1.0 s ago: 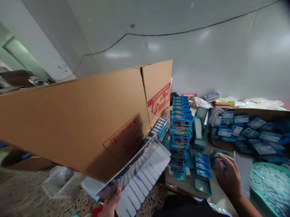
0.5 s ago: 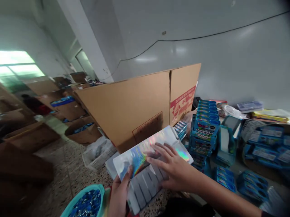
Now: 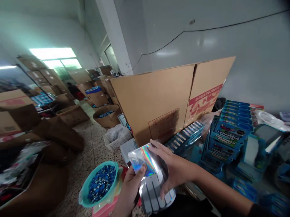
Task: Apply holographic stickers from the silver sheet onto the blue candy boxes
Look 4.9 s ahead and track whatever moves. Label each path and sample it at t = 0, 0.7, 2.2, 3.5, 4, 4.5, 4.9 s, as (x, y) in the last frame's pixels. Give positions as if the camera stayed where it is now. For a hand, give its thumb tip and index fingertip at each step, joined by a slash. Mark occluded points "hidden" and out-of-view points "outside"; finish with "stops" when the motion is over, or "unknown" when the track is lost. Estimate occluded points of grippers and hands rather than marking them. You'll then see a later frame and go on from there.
stack of silver holographic sticker sheets: (152, 178) (149, 181) (154, 173) (125, 183) (117, 183) (141, 175) (161, 165)
left hand: (144, 165)/(144, 163) (149, 183)/(136, 157) (134, 184)/(130, 166) outside/(82, 207) outside (113, 183)/(102, 182) (170, 192)/(152, 157)
right hand: (163, 202)/(148, 148) (160, 194)/(145, 152) (172, 163)/(164, 157) unknown

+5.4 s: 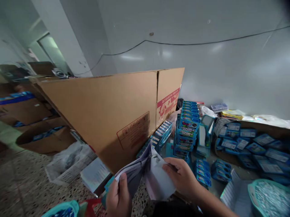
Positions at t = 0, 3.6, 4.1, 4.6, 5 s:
stack of silver holographic sticker sheets: (147, 171) hidden hidden (159, 176) (154, 172)

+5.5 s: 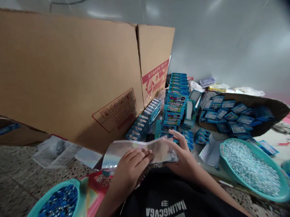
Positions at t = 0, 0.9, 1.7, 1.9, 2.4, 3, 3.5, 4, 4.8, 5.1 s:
stack of silver holographic sticker sheets: (143, 151) (151, 162) (139, 132) (141, 129) (139, 126) (149, 120) (165, 111) stops
small holographic sticker strip: hidden (154, 149) (172, 152) (175, 146) (194, 135) (192, 90) (187, 82) (184, 86) (196, 82) (187, 83)
left hand: (148, 161)/(154, 156) (153, 152)/(150, 158) (140, 117)/(137, 120) (144, 113)/(140, 116) (150, 120)/(150, 116) (165, 90)/(166, 83) (179, 76)/(180, 83) (180, 83)/(177, 89) (183, 92)/(194, 89) (181, 76)/(178, 78)
right hand: (168, 158)/(162, 141) (160, 149)/(155, 147) (177, 149)/(177, 151) (183, 145)/(182, 147) (202, 135)/(199, 137) (203, 90)/(204, 91) (197, 81)/(196, 83) (198, 80)/(192, 85) (215, 77)/(200, 75) (203, 84)/(202, 71)

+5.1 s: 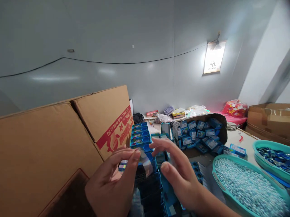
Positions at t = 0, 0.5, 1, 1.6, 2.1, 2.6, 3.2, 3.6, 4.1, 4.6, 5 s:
stack of silver holographic sticker sheets: (137, 204) (137, 204) (137, 204) (137, 204) (137, 204) outside outside outside outside outside outside
small holographic sticker strip: (145, 162) (144, 156) (148, 156) (152, 155) (152, 158) stops
left hand: (135, 152)/(133, 157) (136, 150)/(129, 156) (138, 150)/(136, 153) (143, 150)/(136, 146) (142, 154)/(137, 149) (123, 208)/(125, 205) outside outside outside outside outside
right hand: (162, 163)/(155, 141) (149, 163)/(145, 159) (156, 153)/(149, 147) (158, 148)/(163, 145) (155, 155)/(163, 155) (179, 171)/(188, 177) (178, 198)/(182, 203) outside outside outside outside

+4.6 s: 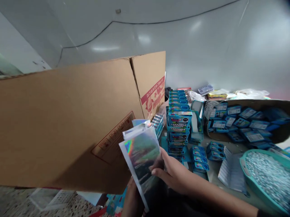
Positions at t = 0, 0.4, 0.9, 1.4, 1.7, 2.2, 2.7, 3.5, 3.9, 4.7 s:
stack of silver holographic sticker sheets: (145, 166) (150, 161) (153, 157) (162, 161) (155, 158) (151, 161) (147, 170) (137, 171) (136, 167) (150, 155)
left hand: (140, 171)/(148, 167) (143, 168)/(141, 158) (156, 173)/(155, 156) (157, 168)/(158, 161) (164, 177)/(165, 162) (163, 186)/(170, 175) (134, 174)/(125, 164) (136, 180)/(132, 167) (139, 173)/(137, 167) (154, 160)/(143, 143)
right hand: (153, 173)/(149, 152) (154, 166)/(156, 144) (151, 191)/(158, 145) (169, 172)/(162, 159) (165, 182)/(157, 158) (169, 173)/(157, 165) (165, 165)/(161, 152) (148, 154)/(142, 162) (146, 157)/(144, 158) (157, 158)/(154, 166)

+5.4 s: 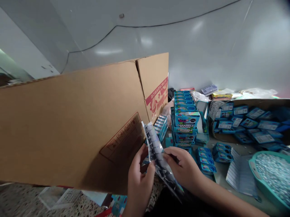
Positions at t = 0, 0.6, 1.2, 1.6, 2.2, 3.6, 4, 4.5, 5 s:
stack of silver holographic sticker sheets: (159, 160) (159, 163) (156, 163) (154, 161) (165, 154) (177, 149) (171, 156) (168, 154) (167, 153)
left hand: (151, 159)/(146, 145) (147, 166)/(144, 153) (137, 174)/(134, 160) (131, 179)/(124, 163) (161, 183)/(165, 183) (153, 181)/(156, 171) (148, 167)/(155, 161) (161, 168)/(165, 160) (157, 167)/(162, 169)
right hand: (164, 153)/(166, 164) (168, 155)/(170, 165) (170, 153)/(171, 160) (175, 150)/(173, 152) (175, 155)/(173, 157) (190, 155)/(187, 156) (184, 160)/(181, 161) (181, 162)/(174, 161) (182, 161)/(175, 160)

